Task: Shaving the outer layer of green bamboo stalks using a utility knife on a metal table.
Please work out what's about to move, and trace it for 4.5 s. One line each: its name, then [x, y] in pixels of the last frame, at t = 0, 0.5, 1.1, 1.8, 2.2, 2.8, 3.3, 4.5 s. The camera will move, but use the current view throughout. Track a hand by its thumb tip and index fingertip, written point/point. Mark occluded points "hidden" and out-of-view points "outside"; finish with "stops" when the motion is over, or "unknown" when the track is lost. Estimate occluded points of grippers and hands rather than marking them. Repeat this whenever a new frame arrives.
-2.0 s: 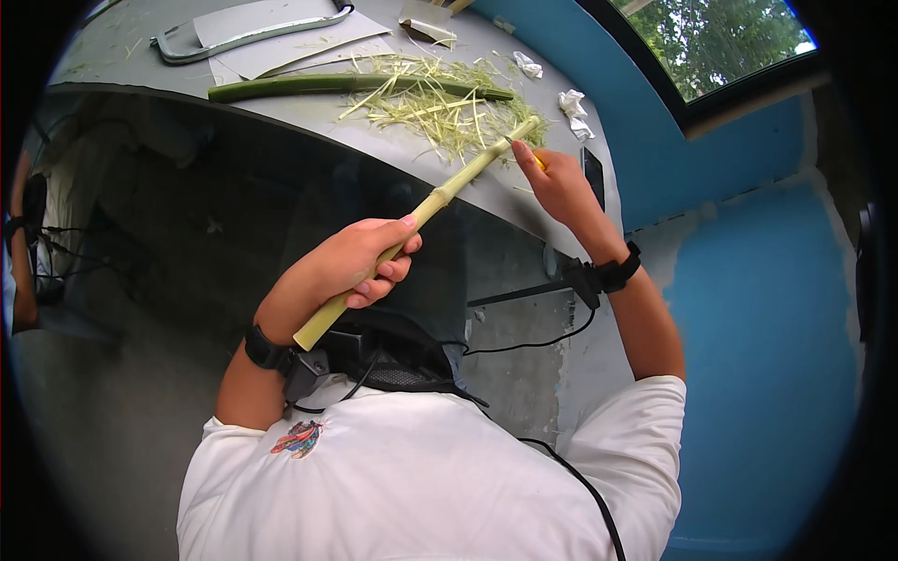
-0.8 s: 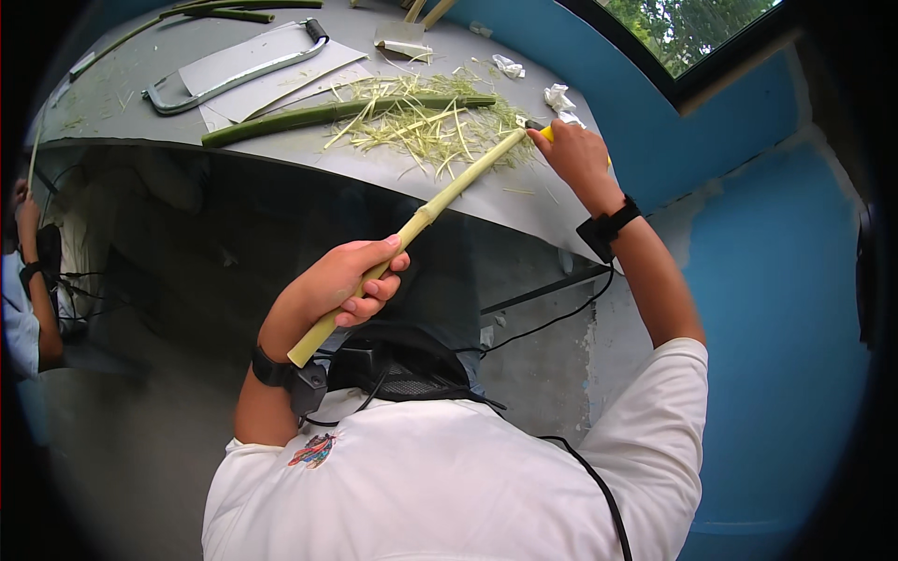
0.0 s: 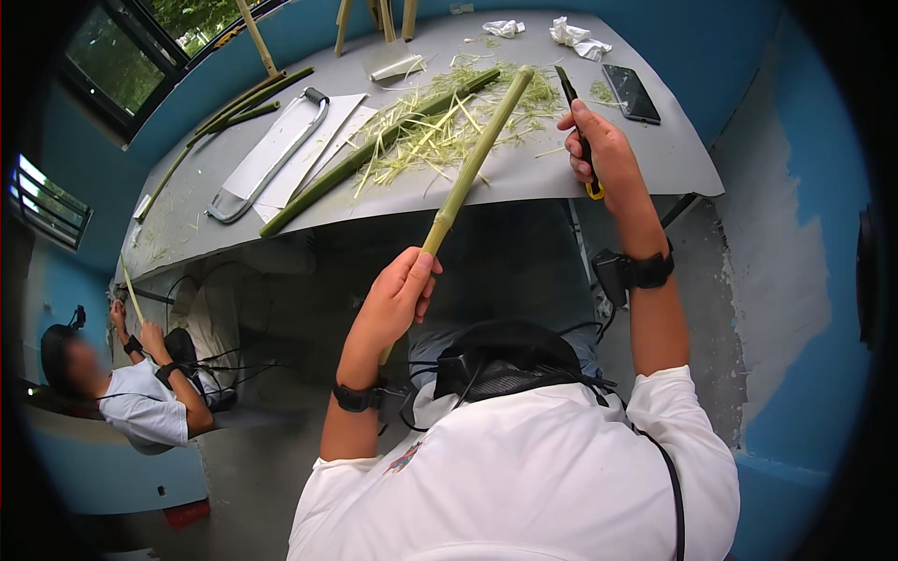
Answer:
pale green partly shaved bamboo stalk: [439, 227] [442, 233] [437, 231] [419, 216] [412, 221] stops
yellow and black utility knife: [581, 133] [583, 124] [558, 129] [488, 173] [472, 186] [493, 152] [493, 148] [525, 131]
left hand: [428, 257]/[437, 275] [436, 251]/[432, 249] [441, 238]/[435, 235] [414, 227]/[410, 253] [412, 225]/[408, 257] [411, 227]/[409, 260] [409, 225]/[407, 258] [421, 225]/[403, 255]
right hand: [575, 102]/[563, 129] [570, 119]/[568, 149] [540, 127]/[548, 153] [462, 185]/[506, 182] [445, 201]/[493, 195] [464, 162]/[514, 160] [461, 153]/[516, 160] [497, 135]/[546, 142]

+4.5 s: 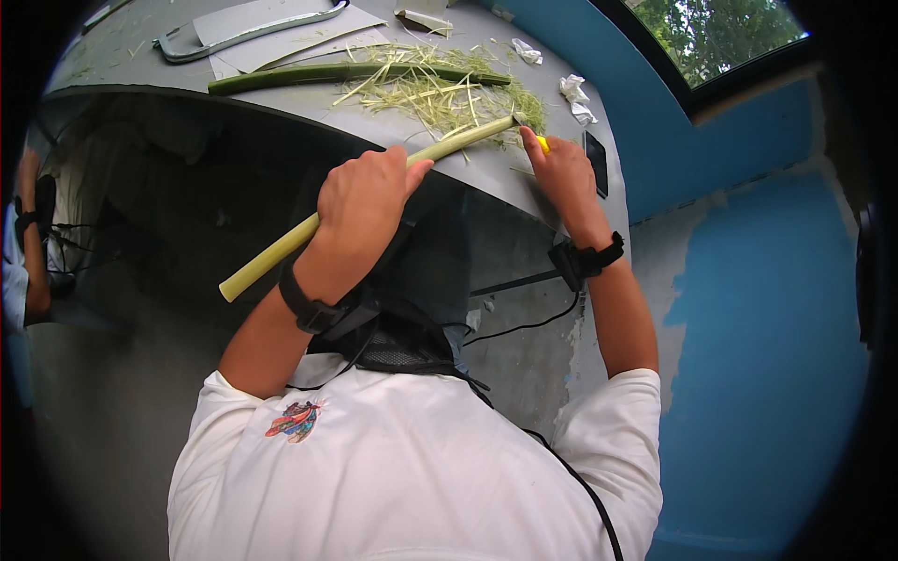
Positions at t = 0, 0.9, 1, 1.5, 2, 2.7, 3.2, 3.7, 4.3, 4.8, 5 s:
pale green partly shaved bamboo stalk: [418, 158] [411, 158] [413, 160] [413, 159] [410, 158] [410, 157] [422, 155] [462, 155] [464, 154] [452, 152] [463, 157]
yellow and black utility knife: [542, 143] [491, 163] [516, 153] [548, 142] [490, 165] [541, 139] [554, 140] [561, 158] [570, 128] [581, 131] [588, 140]
left hand: [429, 166]/[386, 184] [424, 162]/[384, 185] [427, 163]/[385, 185] [428, 163]/[387, 184] [422, 162]/[385, 186] [428, 158]/[385, 185] [442, 155]/[393, 180] [466, 158]/[415, 184] [465, 161]/[411, 178] [458, 157]/[409, 177] [463, 158]/[417, 181]
right hand: [523, 133]/[546, 161] [465, 157]/[499, 181] [491, 145]/[522, 169] [524, 129]/[546, 160] [462, 160]/[497, 185] [517, 130]/[542, 157] [536, 129]/[558, 149] [553, 149]/[563, 171] [564, 123]/[568, 119] [573, 126]/[566, 136] [577, 129]/[571, 144]

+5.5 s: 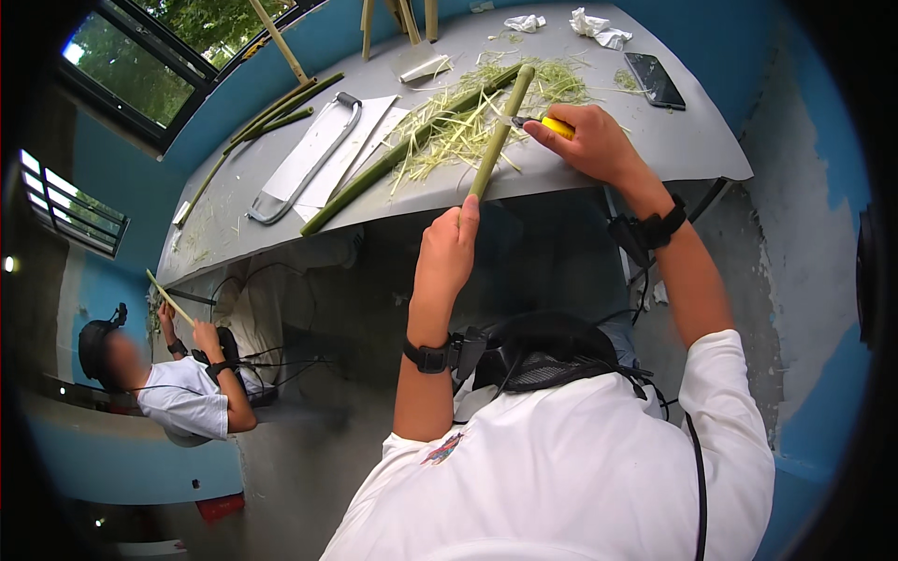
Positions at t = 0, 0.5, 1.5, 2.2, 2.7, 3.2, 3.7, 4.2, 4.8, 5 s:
pale green partly shaved bamboo stalk: [476, 192] [469, 190] [462, 189] [463, 189] [463, 198] [464, 198] [461, 199] stops
yellow and black utility knife: [554, 126] [517, 162] [514, 158] [513, 153] [510, 167] [544, 94] [515, 155] [504, 163] [542, 97] [518, 151]
left hand: [470, 197]/[465, 238] [462, 195]/[462, 240] [455, 196]/[453, 241] [455, 196]/[458, 241] [452, 201]/[457, 249] [454, 202]/[456, 249] [452, 201]/[455, 248] stops
right hand: [527, 131]/[565, 138] [492, 175]/[533, 167] [483, 164]/[531, 171] [490, 164]/[535, 162] [485, 178]/[533, 174] [515, 98]/[565, 106] [487, 165]/[534, 165] [479, 177]/[525, 171] [510, 102]/[560, 114] [487, 160]/[538, 166]

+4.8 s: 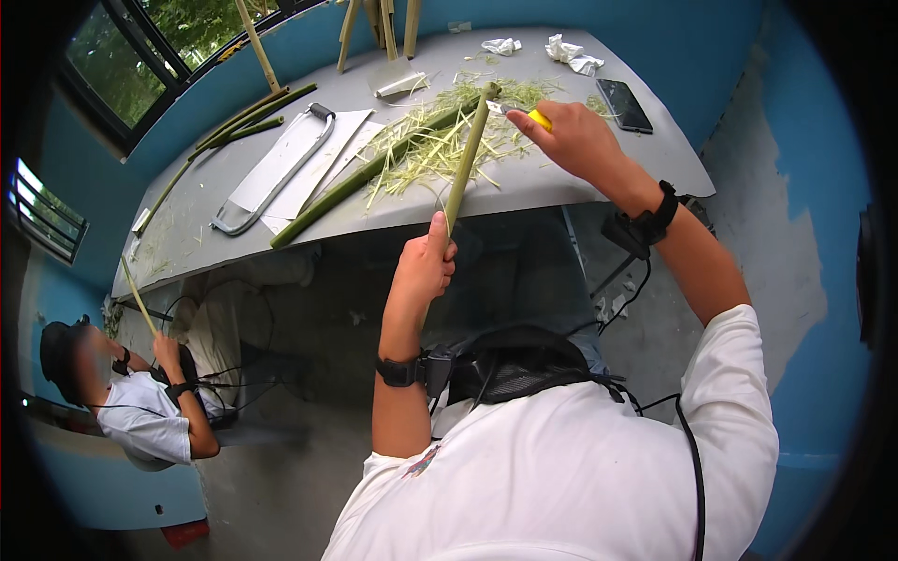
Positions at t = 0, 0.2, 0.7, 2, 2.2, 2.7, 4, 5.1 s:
pale green partly shaved bamboo stalk: [450, 216] [448, 214] [439, 217] [427, 223] [433, 221] [445, 212] [439, 214] [432, 216]
yellow and black utility knife: [537, 119] [513, 167] [489, 180] [489, 179] [491, 179] [503, 173] [528, 144] [500, 117]
left hand: [439, 213]/[444, 263] [437, 212]/[442, 262] [428, 213]/[434, 262] [417, 227]/[422, 274] [422, 219]/[429, 268] [436, 208]/[438, 257] [432, 211]/[436, 261] [426, 216]/[433, 263]
right hand: [509, 122]/[551, 136] [486, 174]/[529, 183] [466, 189]/[511, 185] [462, 192]/[510, 186] [464, 195]/[512, 185] [477, 184]/[522, 184] [498, 148]/[539, 161] [473, 126]/[518, 128]

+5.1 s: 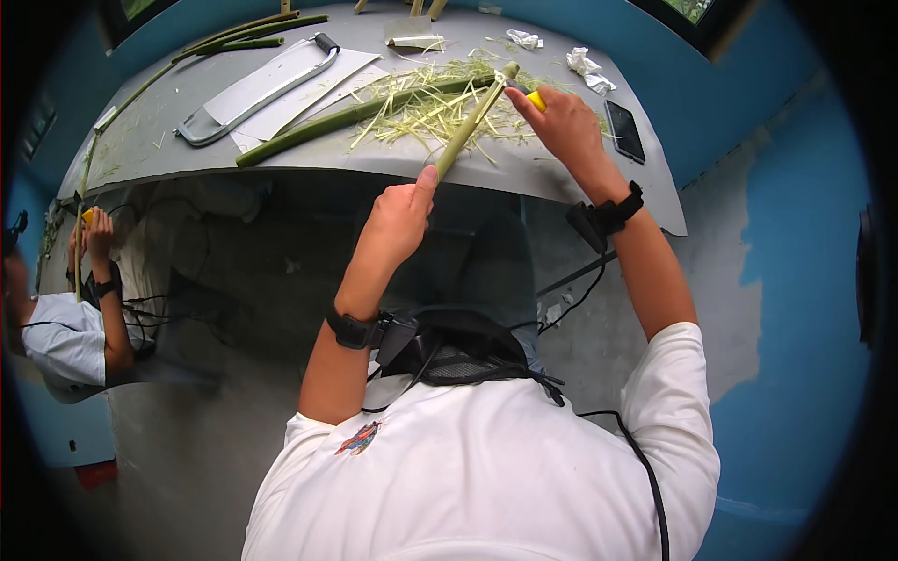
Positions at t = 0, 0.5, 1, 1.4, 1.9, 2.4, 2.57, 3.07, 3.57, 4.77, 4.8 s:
pale green partly shaved bamboo stalk: [438, 171] [438, 166] [437, 163] [441, 163] [442, 164] [436, 168] [442, 170] [445, 171] [442, 171] [451, 185] [453, 185]
yellow and black utility knife: [535, 100] [541, 87] [556, 87] [532, 60] [533, 51] [584, 45] [586, 69] [524, 125] [517, 145] [521, 154] [523, 153]
left hand: [434, 168]/[422, 220] [433, 162]/[422, 215] [431, 160]/[422, 216] [433, 159]/[422, 214] [435, 161]/[425, 215] [429, 166]/[421, 221] [434, 164]/[422, 215] [441, 160]/[433, 207] [437, 157]/[429, 209] [450, 164]/[444, 213] [450, 162]/[445, 212]
right hand: [508, 98]/[544, 116] [514, 88]/[556, 101] [528, 97]/[563, 101] [513, 68]/[528, 56] [521, 61]/[528, 62] [553, 48]/[565, 64] [557, 64]/[575, 88] [507, 125]/[524, 140] [495, 148]/[524, 160] [500, 158]/[528, 165] [501, 159]/[528, 166]

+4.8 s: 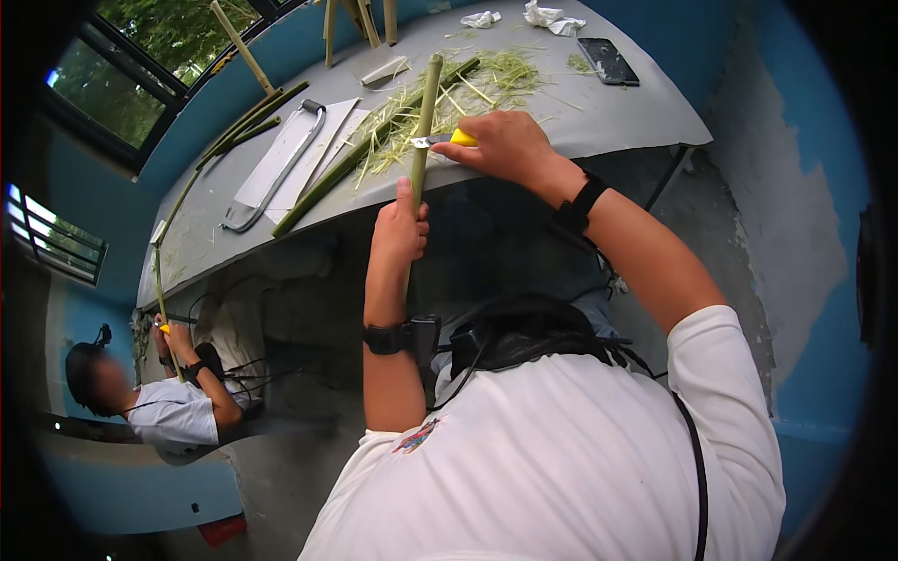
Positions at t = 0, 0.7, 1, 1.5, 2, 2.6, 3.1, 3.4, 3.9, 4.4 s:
pale green partly shaved bamboo stalk: [417, 194] [407, 216] [402, 236] [409, 199] [413, 201] [411, 220] [408, 240] [405, 261] [404, 264] [396, 249]
left hand: [404, 176]/[422, 218] [395, 205]/[412, 248] [390, 220]/[408, 262] [397, 187]/[418, 229] [399, 188]/[423, 233] [398, 212]/[417, 255] [395, 230]/[417, 272] [391, 252]/[416, 295] [391, 257]/[411, 301] [382, 246]/[400, 290]
right hand: [439, 154]/[477, 145] [436, 129]/[478, 130] [429, 141]/[474, 139] [423, 159]/[468, 149] [426, 151]/[470, 143] [426, 147]/[473, 144] [423, 154]/[471, 148] [421, 151]/[470, 147] [428, 148]/[476, 144] [424, 143]/[472, 142]

